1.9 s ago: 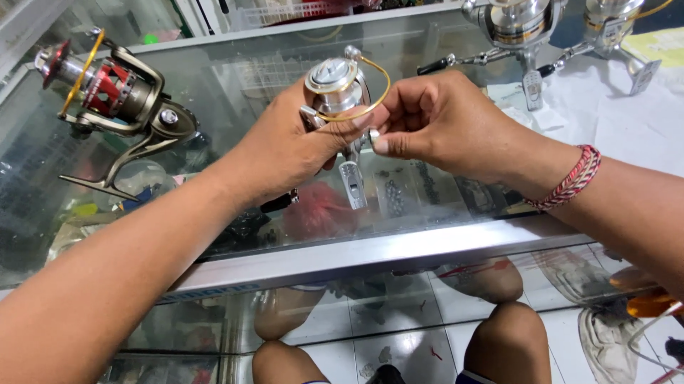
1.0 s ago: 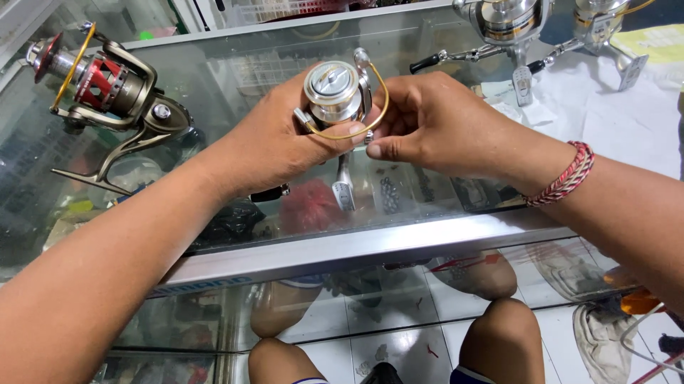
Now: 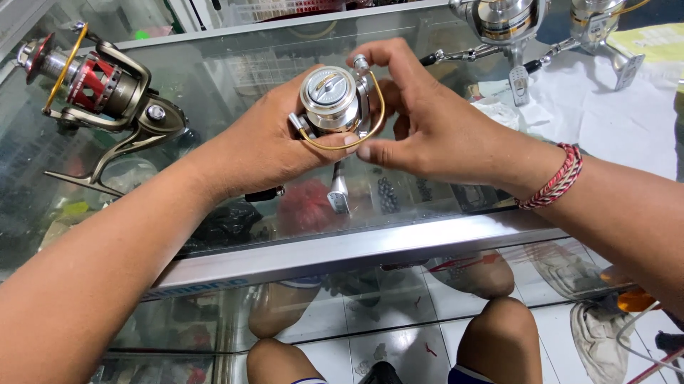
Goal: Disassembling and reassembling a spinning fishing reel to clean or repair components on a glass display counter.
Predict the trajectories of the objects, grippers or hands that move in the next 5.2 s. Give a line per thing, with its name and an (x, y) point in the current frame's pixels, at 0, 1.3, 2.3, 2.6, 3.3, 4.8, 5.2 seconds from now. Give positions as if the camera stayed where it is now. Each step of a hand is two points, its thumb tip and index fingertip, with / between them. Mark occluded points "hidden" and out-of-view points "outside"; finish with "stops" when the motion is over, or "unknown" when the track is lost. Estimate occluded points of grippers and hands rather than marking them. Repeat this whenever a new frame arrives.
right hand: (353, 152)/(350, 71) (394, 143)/(346, 61) (398, 133)/(358, 37) (395, 135)/(354, 42) (361, 129)/(347, 57) (390, 146)/(345, 64) (398, 128)/(361, 37)

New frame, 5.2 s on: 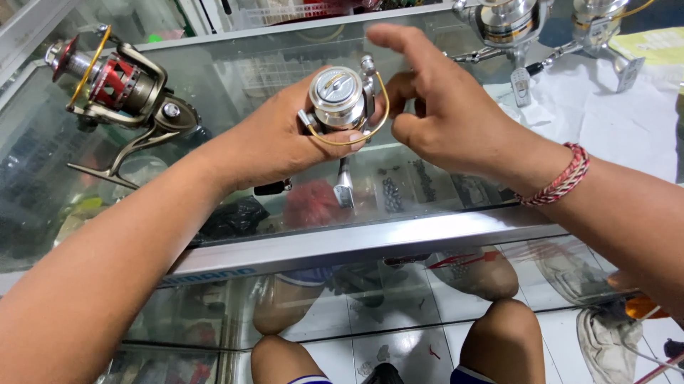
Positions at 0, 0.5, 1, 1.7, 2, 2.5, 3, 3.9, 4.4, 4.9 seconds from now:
left hand: (364, 141)/(368, 104) (363, 139)/(367, 97) (362, 139)/(369, 97) (364, 140)/(368, 98) (363, 140)/(372, 90) (361, 141)/(369, 90) (363, 141)/(369, 95) (361, 140)/(368, 93) (365, 143)/(372, 94) (367, 135)/(367, 100)
right hand: (403, 125)/(368, 38) (402, 120)/(367, 34) (402, 120)/(369, 30) (396, 130)/(367, 38) (398, 120)/(368, 26) (393, 128)/(364, 31) (392, 128)/(367, 34) (395, 153)/(354, 56) (384, 145)/(362, 51) (375, 143)/(362, 44)

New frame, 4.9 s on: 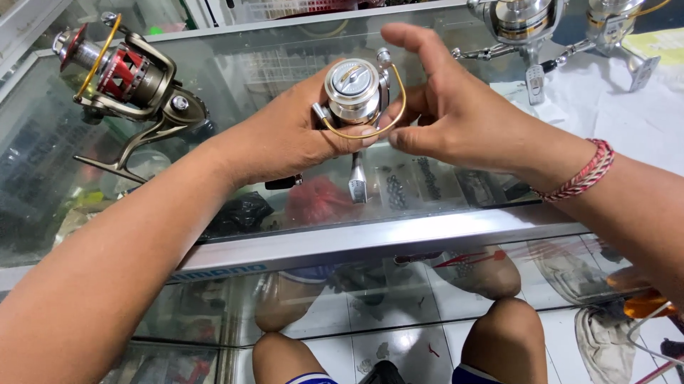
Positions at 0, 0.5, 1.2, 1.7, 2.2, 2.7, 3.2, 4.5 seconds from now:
small silver spinning reel with gold bail: (356, 107) (356, 96) (352, 87) (344, 79) (337, 71) (341, 77) (344, 82) (347, 91)
round silver drag knob: (351, 78) (347, 62) (342, 51) (332, 35) (323, 28) (329, 35) (333, 40) (337, 53)
left hand: (385, 131)/(383, 95) (384, 115)/(385, 76) (382, 112)/(377, 73) (375, 98)/(358, 71) (368, 91)/(352, 64) (373, 99)/(359, 63) (375, 104)/(363, 64) (379, 126)/(372, 75)
right hand: (389, 139)/(379, 39) (373, 133)/(376, 23) (373, 116)/(385, 21) (375, 110)/(404, 133) (370, 132)/(384, 137) (378, 124)/(380, 116) (376, 120)/(378, 112) (382, 126)/(401, 145)

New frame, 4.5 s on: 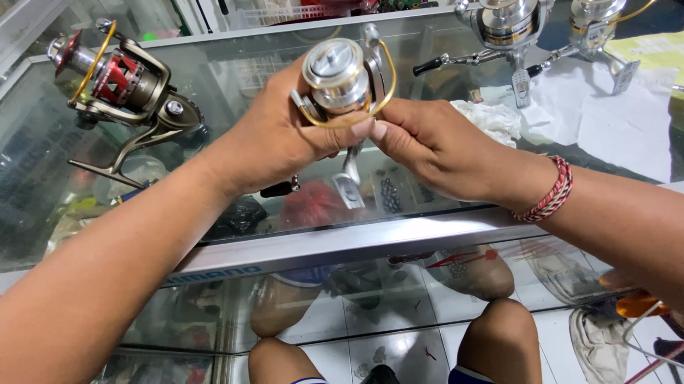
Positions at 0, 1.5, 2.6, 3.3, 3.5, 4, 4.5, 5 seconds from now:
small silver spinning reel with gold bail: (341, 97) (337, 136) (330, 157) (331, 156) (331, 153) (334, 134) stops
round silver drag knob: (330, 60) (369, 116) (385, 154) (384, 153) (385, 149) (381, 126) stops
left hand: (372, 130)/(365, 81) (328, 163)/(354, 128) (307, 151)/(340, 139) (308, 142)/(337, 150) (304, 141)/(344, 147) (306, 125)/(350, 127) (301, 129)/(347, 136) (302, 127)/(344, 138)
right hand: (375, 130)/(394, 149) (361, 149)/(363, 101) (380, 162)/(376, 140) (378, 163)/(371, 144) (386, 162)/(370, 139) (378, 110)/(404, 150) (384, 128)/(385, 112) (383, 120)/(382, 120)

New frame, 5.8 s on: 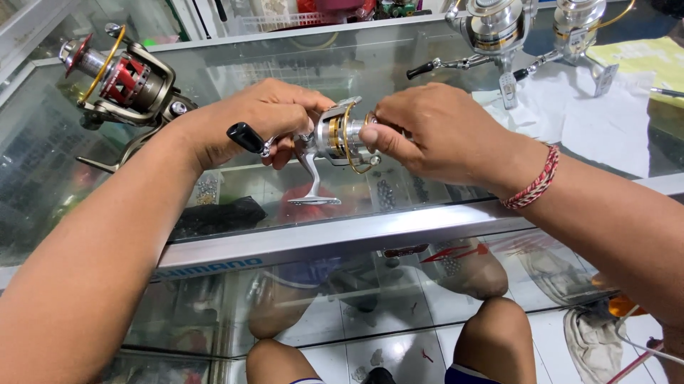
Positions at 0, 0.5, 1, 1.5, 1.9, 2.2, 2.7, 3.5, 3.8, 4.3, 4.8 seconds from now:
right hand: (364, 134)/(392, 141) (377, 138)/(373, 137) (382, 138)/(374, 131) (367, 148)/(363, 134) (375, 119)/(365, 133) (373, 144)/(365, 129) (394, 131)/(365, 103) (372, 120)/(395, 138) (375, 135)/(381, 133) (382, 133)/(379, 121) (376, 135)/(381, 122)

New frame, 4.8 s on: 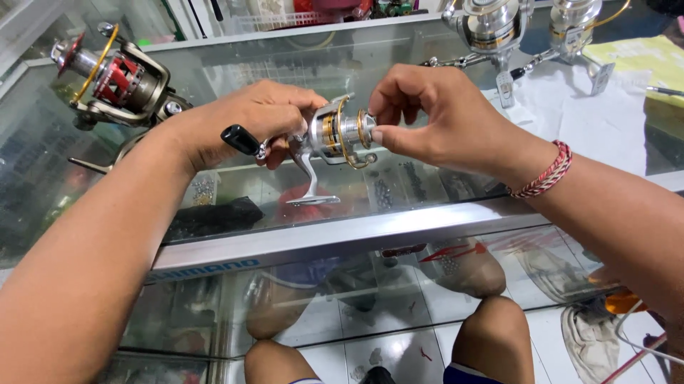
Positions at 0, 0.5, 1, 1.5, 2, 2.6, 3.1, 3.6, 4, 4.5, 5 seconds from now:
round silver drag knob: (370, 128) (369, 132) (367, 133) (369, 133) (371, 133) (384, 125) (390, 131) stops
right hand: (372, 134)/(377, 120) (366, 133)/(378, 129) (363, 134)/(375, 132) (370, 142)/(370, 122) (378, 141)/(372, 140) (393, 123)/(391, 128) (406, 119)/(383, 95) (385, 112)/(387, 112) (389, 107)/(382, 106) (422, 85)/(420, 84) (379, 150)/(376, 104)

